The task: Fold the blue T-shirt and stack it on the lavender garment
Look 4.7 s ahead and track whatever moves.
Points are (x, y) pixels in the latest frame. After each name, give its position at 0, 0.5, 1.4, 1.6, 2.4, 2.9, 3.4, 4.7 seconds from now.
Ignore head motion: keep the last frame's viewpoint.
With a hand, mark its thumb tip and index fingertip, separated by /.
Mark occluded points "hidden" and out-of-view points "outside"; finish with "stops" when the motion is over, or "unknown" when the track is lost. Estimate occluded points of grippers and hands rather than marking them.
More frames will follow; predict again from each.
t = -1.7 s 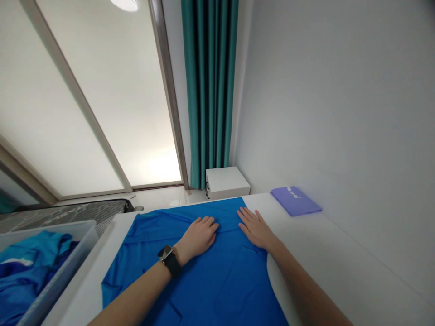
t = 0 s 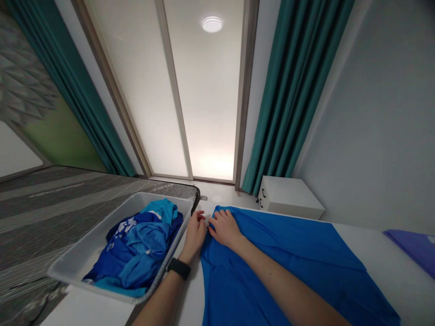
left hand: (201, 220)/(203, 213) (205, 210)/(208, 208) (218, 201)/(219, 203) (217, 202)/(218, 202) (214, 206)/(216, 204) (211, 215)/(210, 210) (211, 221)/(213, 216) (213, 219)/(213, 215)
right hand: (209, 227)/(211, 225) (228, 216)/(221, 210) (219, 232)/(211, 235) (222, 229)/(214, 231) (263, 222)/(261, 211) (264, 221)/(261, 211) (264, 221)/(261, 211) (264, 242)/(262, 243)

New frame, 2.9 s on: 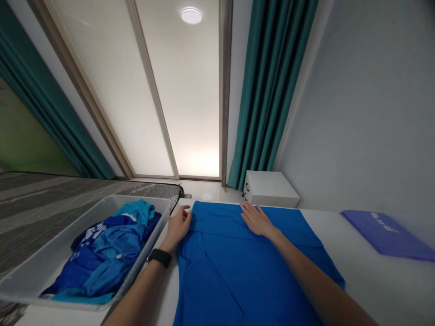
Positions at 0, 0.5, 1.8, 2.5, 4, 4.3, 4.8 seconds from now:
left hand: (190, 213)/(190, 208) (190, 219)/(192, 213) (191, 217)/(192, 213) (226, 235)/(227, 236) (208, 228)/(212, 228) (203, 229)/(207, 230) (195, 220)/(197, 217)
right hand: (242, 214)/(240, 205) (241, 214)/(240, 205) (239, 234)/(239, 235) (239, 221)/(237, 223) (265, 239)/(259, 234) (270, 239)/(268, 241) (267, 236)/(262, 234)

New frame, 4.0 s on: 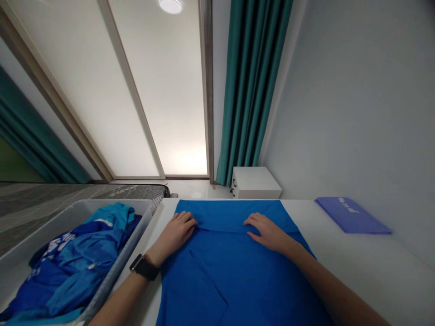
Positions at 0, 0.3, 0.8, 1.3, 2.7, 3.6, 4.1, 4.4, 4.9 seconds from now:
blue T-shirt: (234, 263) (234, 263) (234, 263) (234, 260) (235, 250) (235, 251) stops
left hand: (193, 226)/(197, 226) (187, 227)/(192, 229) (178, 219)/(182, 216) (174, 217)/(177, 213) (182, 200)/(184, 201) (181, 202)/(182, 201) (188, 210)/(190, 199) (193, 216)/(193, 204) (196, 218)/(192, 203)
right hand: (248, 231)/(243, 227) (253, 231)/(252, 233) (250, 228)/(246, 226) (198, 221)/(197, 209) (186, 223)/(187, 209) (186, 226)/(184, 213) (197, 212)/(196, 203) (199, 215)/(200, 203) (200, 212)/(203, 200)

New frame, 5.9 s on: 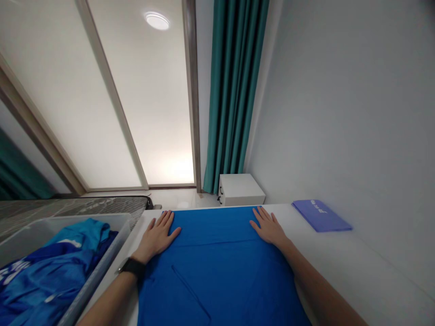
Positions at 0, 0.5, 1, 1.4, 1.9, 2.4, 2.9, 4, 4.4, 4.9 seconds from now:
blue T-shirt: (219, 268) (219, 268) (220, 271) (220, 273) (222, 269) (219, 269) (217, 266) (218, 257) (218, 257) (220, 269)

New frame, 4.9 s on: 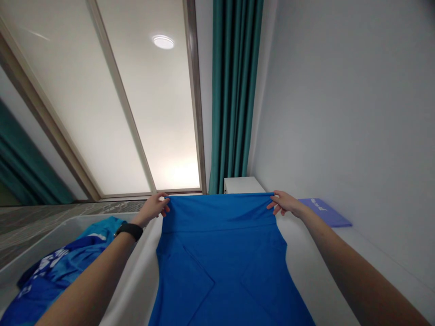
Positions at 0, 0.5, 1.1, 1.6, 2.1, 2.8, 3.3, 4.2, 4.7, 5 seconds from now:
blue T-shirt: (224, 260) (225, 264) (227, 294) (228, 293) (227, 296) (228, 296) (229, 295) (223, 295) (227, 288) (226, 289)
left hand: (172, 199)/(170, 199) (172, 200)/(170, 199) (155, 247)/(155, 245) (156, 262)/(155, 254) (151, 261)/(150, 256) (152, 264)/(154, 257) (157, 267)/(156, 265) (147, 268)/(151, 262) (151, 273)/(152, 278) (152, 273)/(150, 289)
right hand: (268, 197)/(268, 198) (271, 201)/(270, 202) (291, 237)/(290, 239) (293, 252)/(290, 247) (295, 252)/(290, 243) (295, 259)/(287, 251) (294, 260)/(287, 254) (196, 252)/(188, 254) (168, 236)/(160, 242) (160, 239)/(161, 242)

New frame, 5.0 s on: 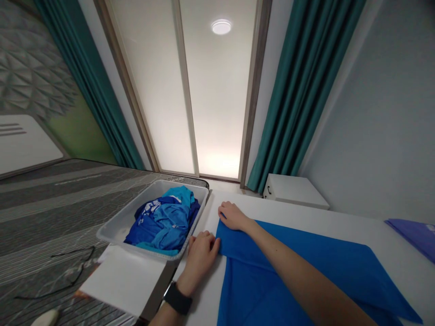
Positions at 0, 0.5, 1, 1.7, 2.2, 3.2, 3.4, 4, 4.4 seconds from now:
blue T-shirt: (291, 283) (289, 282) (291, 286) (289, 287) (284, 285) (284, 267) stops
left hand: (218, 239)/(215, 251) (215, 239)/(215, 232) (224, 244)/(230, 228) (239, 240)/(237, 224) (252, 238)/(247, 221) (253, 219)/(249, 206) stops
right hand: (220, 214)/(219, 216) (229, 215)/(225, 214) (234, 238)/(232, 221) (272, 239)/(273, 222) (325, 253)/(324, 237) unknown

